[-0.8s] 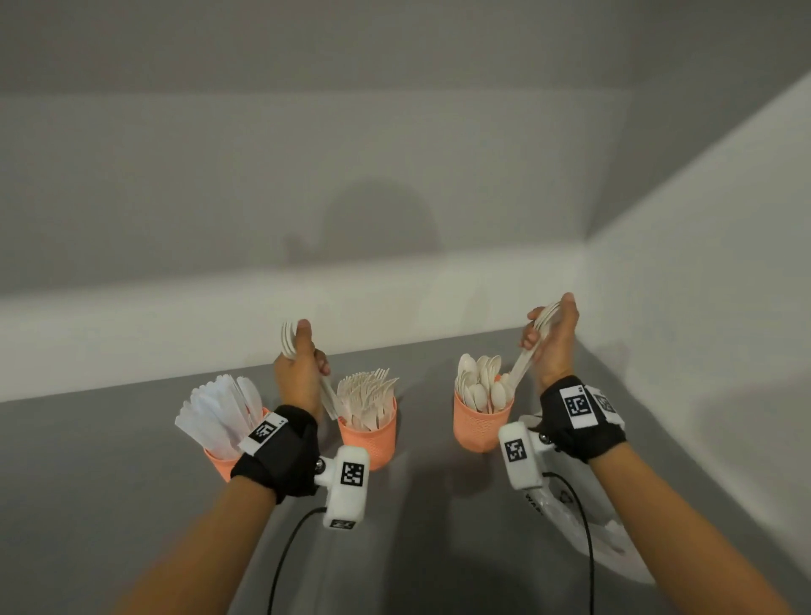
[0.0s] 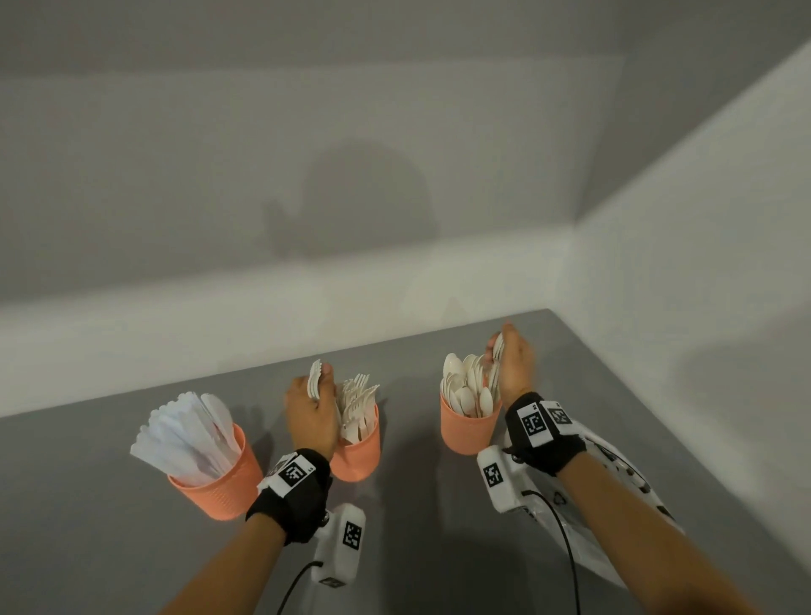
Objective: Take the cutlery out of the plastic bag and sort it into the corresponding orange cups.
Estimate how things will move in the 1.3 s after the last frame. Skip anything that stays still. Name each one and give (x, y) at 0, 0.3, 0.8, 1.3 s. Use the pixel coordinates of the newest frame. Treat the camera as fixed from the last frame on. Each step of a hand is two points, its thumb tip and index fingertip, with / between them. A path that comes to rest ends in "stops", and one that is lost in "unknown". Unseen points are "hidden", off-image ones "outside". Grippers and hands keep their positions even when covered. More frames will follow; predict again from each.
bunch of white plastic forks: (319, 396) (333, 406) hidden hidden
left hand: (322, 362)/(332, 387) (342, 390)/(328, 370) (387, 414)/(363, 371) (389, 397)/(351, 366)
right hand: (503, 329)/(492, 349) (489, 350)/(475, 349) (443, 373)/(457, 351) (441, 373)/(452, 350)

